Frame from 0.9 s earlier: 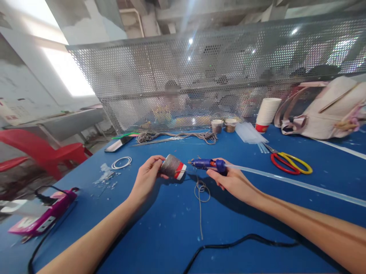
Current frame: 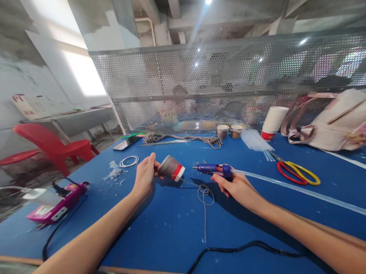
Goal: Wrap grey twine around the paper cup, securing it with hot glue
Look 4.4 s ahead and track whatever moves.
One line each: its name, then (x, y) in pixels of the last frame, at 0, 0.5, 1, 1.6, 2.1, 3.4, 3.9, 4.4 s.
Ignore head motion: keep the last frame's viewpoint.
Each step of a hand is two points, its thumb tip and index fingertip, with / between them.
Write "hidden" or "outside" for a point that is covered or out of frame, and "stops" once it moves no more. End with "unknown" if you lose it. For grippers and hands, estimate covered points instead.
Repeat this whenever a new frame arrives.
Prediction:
twine-wrapped paper cup: (172, 168) (176, 162) (181, 166) (183, 170) (192, 179) (192, 169) (183, 164) (186, 166)
blue hot glue gun: (215, 170) (216, 172) (210, 187) (215, 177) (212, 168) (205, 188) (229, 177) (219, 183)
grey twine strand: (205, 196) (205, 196) (205, 196) (205, 196) (204, 198) (206, 220) (193, 196) (193, 195)
left hand: (159, 155)/(158, 163) (175, 166)/(174, 163) (180, 173)/(180, 174) (183, 174)/(184, 173) (186, 178)/(185, 170) (193, 181)/(194, 188) (186, 177)/(184, 181) (184, 176)/(183, 179)
right hand: (213, 174)/(214, 179) (213, 182)/(213, 182) (207, 194)/(210, 194) (209, 184)/(211, 181) (205, 179)/(208, 173) (197, 202)/(195, 189) (219, 185)/(218, 181) (216, 192)/(222, 197)

